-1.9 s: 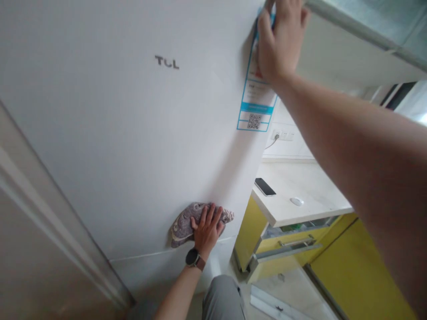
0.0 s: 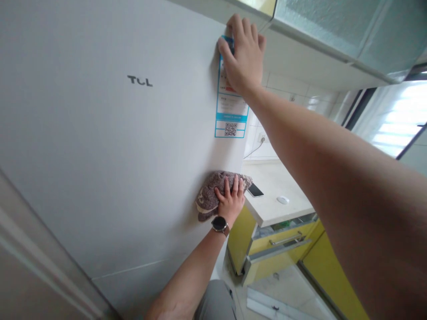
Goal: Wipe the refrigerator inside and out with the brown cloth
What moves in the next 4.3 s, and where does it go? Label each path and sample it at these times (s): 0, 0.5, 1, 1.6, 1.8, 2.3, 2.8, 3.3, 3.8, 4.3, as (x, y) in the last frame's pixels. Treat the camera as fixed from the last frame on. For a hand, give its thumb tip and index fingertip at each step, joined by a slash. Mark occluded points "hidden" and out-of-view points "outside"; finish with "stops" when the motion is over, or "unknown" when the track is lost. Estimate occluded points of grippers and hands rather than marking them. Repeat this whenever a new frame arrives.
brown patterned cloth: (222, 192) (220, 219) (210, 234) (161, 224) (147, 207) (82, 47) (195, 59) (197, 47) (212, 50) (238, 56)
left hand: (241, 195)/(243, 180) (237, 220)/(241, 208) (223, 239)/(231, 226) (181, 221)/(185, 208) (169, 196)/(166, 179) (135, 52)/outside (222, 41)/(213, 10) outside outside outside

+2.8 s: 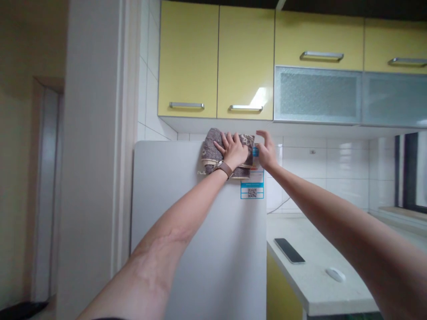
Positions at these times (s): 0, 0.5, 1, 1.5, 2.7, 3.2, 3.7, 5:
brown patterned cloth: (228, 154) (229, 153) (237, 150) (252, 150) (259, 204) (248, 205) (237, 147) (236, 149)
left hand: (242, 146)/(236, 134) (206, 131)/(211, 130) (173, 138)/(174, 144) (173, 136)/(171, 143) (173, 135)/(173, 142) stops
right hand: (258, 145)/(253, 135) (212, 151)/(221, 137) (221, 142)/(227, 141) (243, 142)/(246, 139) (252, 206)/(250, 192) (244, 216)/(233, 210) (222, 133)/(229, 139) (223, 135)/(227, 137)

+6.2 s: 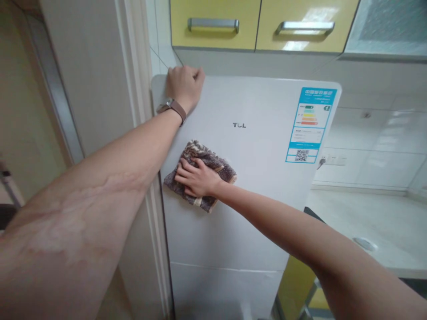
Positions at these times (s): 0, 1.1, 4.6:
brown patterned cloth: (200, 175) (224, 181) (202, 200)
left hand: (204, 68)/(202, 81) (203, 69)/(204, 87) (201, 68)/(206, 70)
right hand: (185, 188)/(177, 178) (216, 193)/(207, 182) (187, 213)/(182, 203)

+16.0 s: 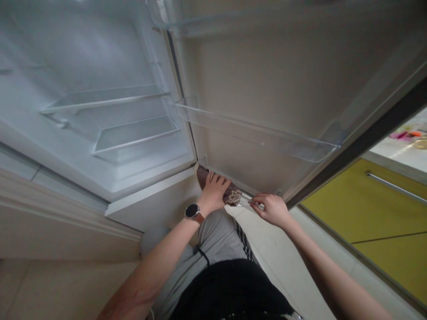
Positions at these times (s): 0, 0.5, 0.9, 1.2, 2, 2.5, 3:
brown patterned cloth: (219, 187) (228, 191) (206, 179) (226, 192) (216, 184) (187, 165) hidden
left hand: (227, 197)/(231, 183) (233, 197)/(236, 188) (212, 188)/(215, 178) (236, 205)/(235, 193) (222, 196)/(229, 179) (184, 166)/(182, 162) unknown
right hand: (252, 203)/(252, 205) (253, 204)/(260, 210) (248, 206)/(255, 213) stops

